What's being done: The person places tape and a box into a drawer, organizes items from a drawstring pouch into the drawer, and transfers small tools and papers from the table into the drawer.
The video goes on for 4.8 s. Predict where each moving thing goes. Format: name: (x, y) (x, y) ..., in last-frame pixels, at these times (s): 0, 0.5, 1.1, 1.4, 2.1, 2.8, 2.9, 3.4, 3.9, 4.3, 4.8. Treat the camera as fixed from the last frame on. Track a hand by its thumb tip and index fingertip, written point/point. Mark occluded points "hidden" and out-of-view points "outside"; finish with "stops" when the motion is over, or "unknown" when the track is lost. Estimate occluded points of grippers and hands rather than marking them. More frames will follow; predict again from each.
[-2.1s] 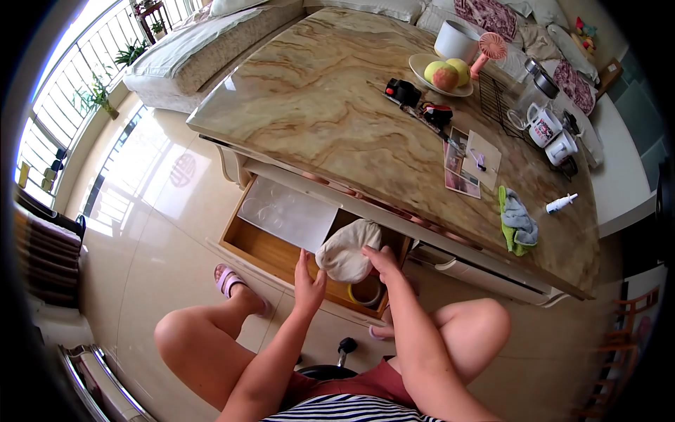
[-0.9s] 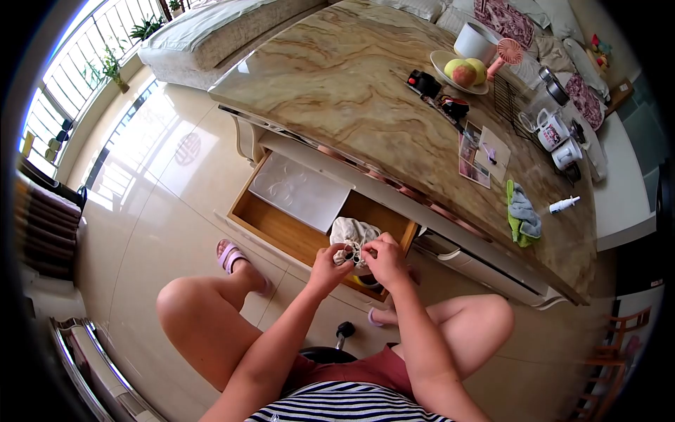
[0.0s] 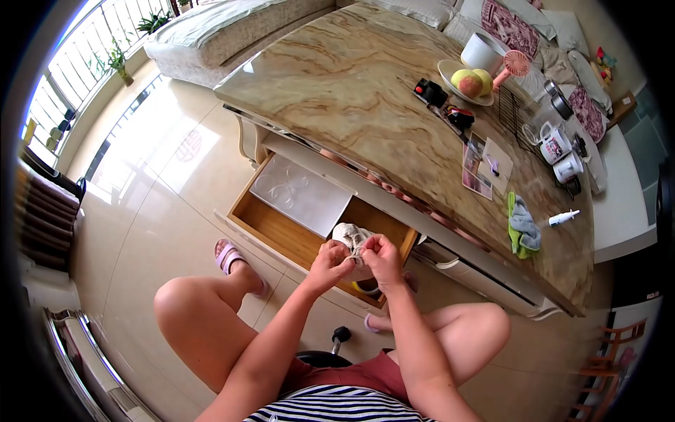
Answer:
left hand: (351, 260)/(346, 260) (325, 236)/(317, 224) (342, 245)/(336, 228) (341, 248)/(334, 232) (330, 249)/(326, 237) (337, 259)/(330, 240) (341, 257)/(330, 234) (349, 262)/(347, 246) (347, 262)/(345, 245) (352, 258)/(347, 242) (352, 256)/(346, 242)
right hand: (363, 249)/(367, 244) (392, 238)/(393, 226) (373, 253)/(380, 244) (371, 251)/(382, 238) (357, 253)/(353, 249) (362, 261)/(366, 244) (360, 259)/(357, 246) (378, 275)/(378, 278) (380, 263)/(375, 260) (387, 259)/(384, 253) (383, 257)/(381, 255)

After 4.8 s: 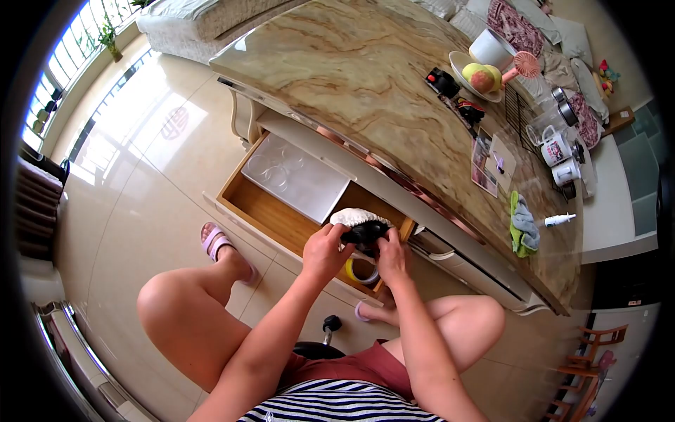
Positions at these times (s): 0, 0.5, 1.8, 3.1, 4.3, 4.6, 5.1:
black fuzzy item: (365, 234) (348, 226) (361, 229) (361, 237) hidden hidden hidden
left hand: (352, 246)/(346, 231) (341, 240)/(335, 223) (351, 249)/(344, 226) (337, 259)/(351, 245) (334, 259)/(350, 243) stops
right hand: (381, 247)/(380, 245) (390, 234)/(387, 230) (375, 250)/(383, 228) (368, 224)/(378, 224) (368, 226)/(366, 227) (367, 221)/(366, 222) (366, 228)/(369, 222)

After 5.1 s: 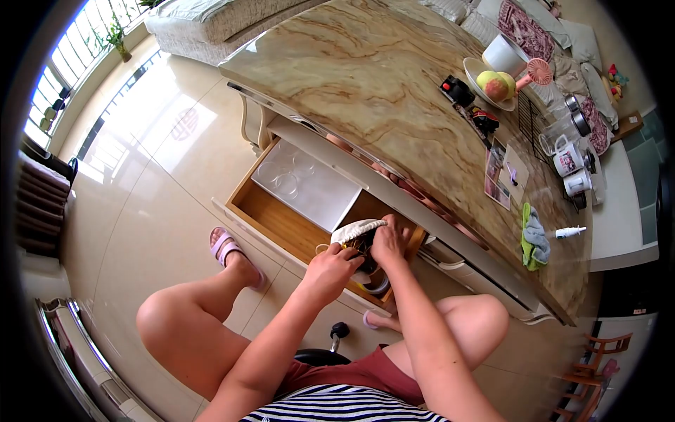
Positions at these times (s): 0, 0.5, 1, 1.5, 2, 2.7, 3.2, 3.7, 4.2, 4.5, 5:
cream drawstring pouch: (358, 238) (357, 239) (351, 246) (351, 252) (360, 257) (359, 257) (359, 258) (361, 254) (356, 253) stops
green plastic bottle: hidden hidden (359, 248) (354, 271) (406, 241) (397, 244) (400, 252) (399, 255) (398, 258) stops
left hand: (344, 274)/(361, 259) (348, 274)/(362, 259) (338, 272)/(352, 258) (328, 275)/(344, 262) (329, 271)/(348, 265) (327, 271)/(345, 264) (329, 274)/(348, 265) (335, 280)/(351, 266) (339, 282)/(354, 269) (340, 283)/(355, 269) (337, 273)/(354, 267)
right hand: (377, 237)/(380, 231) (366, 242)/(376, 224) (366, 256)/(374, 247) (371, 273)/(371, 262) (408, 243)/(422, 237) (398, 251)/(399, 252) (391, 269)/(392, 268) (388, 249)/(391, 240) (374, 250)/(377, 251) (373, 255)/(377, 249) (377, 246)/(375, 243)

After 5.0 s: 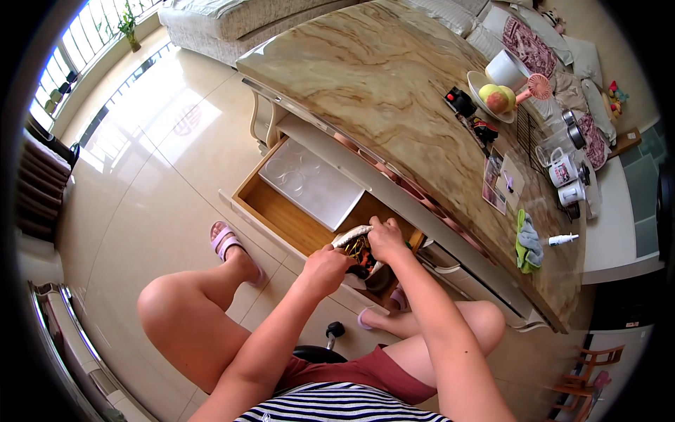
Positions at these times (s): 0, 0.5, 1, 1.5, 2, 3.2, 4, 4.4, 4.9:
yellow tape measure: hidden (370, 249) (377, 256) (369, 264) (408, 244) (390, 219) stops
left hand: (339, 269)/(356, 264) (331, 272)/(345, 256) (334, 272)/(349, 259) (341, 271)/(356, 251) (347, 275)/(353, 260) (340, 280)/(341, 263) (337, 283)/(339, 267) (333, 282)/(334, 264) (327, 276)/(329, 258)
right hand: (377, 246)/(375, 244) (375, 260)/(376, 244) (379, 256)/(379, 235) (365, 255)/(379, 233) (415, 233)/(409, 240) (370, 258)/(363, 259) (370, 261)/(369, 257) (360, 269)/(357, 263) (354, 264)/(354, 263)

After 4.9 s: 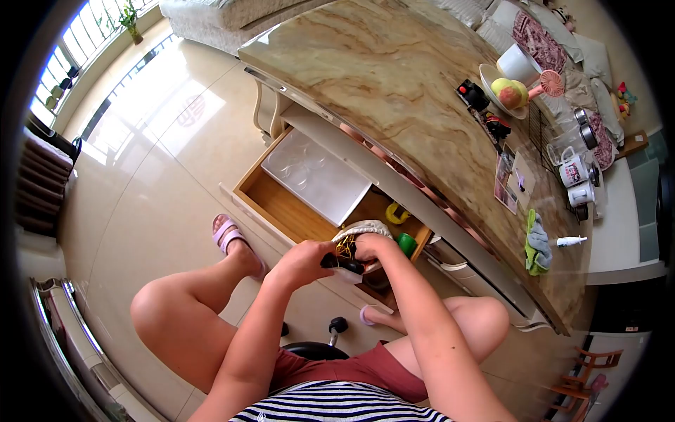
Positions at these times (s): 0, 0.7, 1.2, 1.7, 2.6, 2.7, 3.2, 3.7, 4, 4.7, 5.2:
gold braided cord: hidden hidden hidden (381, 245) (410, 241) (411, 241) (377, 248) hidden hidden hidden hidden
right hand: (359, 260)/(359, 259) (364, 261)/(363, 257) (373, 255)/(369, 244) (391, 248)/(383, 237) (434, 236)/(429, 226) (439, 237)/(434, 226) (392, 243)/(384, 241) (367, 263)/(368, 266) (363, 258)/(364, 261) (369, 258)/(370, 260) (384, 265)/(388, 264)

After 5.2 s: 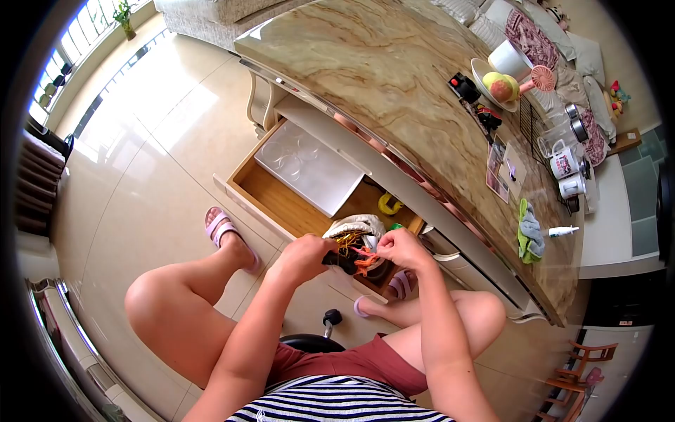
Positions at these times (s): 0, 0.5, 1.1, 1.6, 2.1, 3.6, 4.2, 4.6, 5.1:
red and orange cord bundle: (366, 260) (366, 258) (365, 257) (365, 257) (366, 256) (382, 247) (380, 249) (381, 252) (374, 255)
right hand: (378, 254)/(382, 253) (379, 250)/(382, 249) (374, 249)/(376, 251) (375, 246)/(376, 249) (376, 246)/(377, 249) (400, 225)/(400, 224) (402, 233)/(402, 232) (400, 229)/(397, 232) (375, 268)/(375, 271)

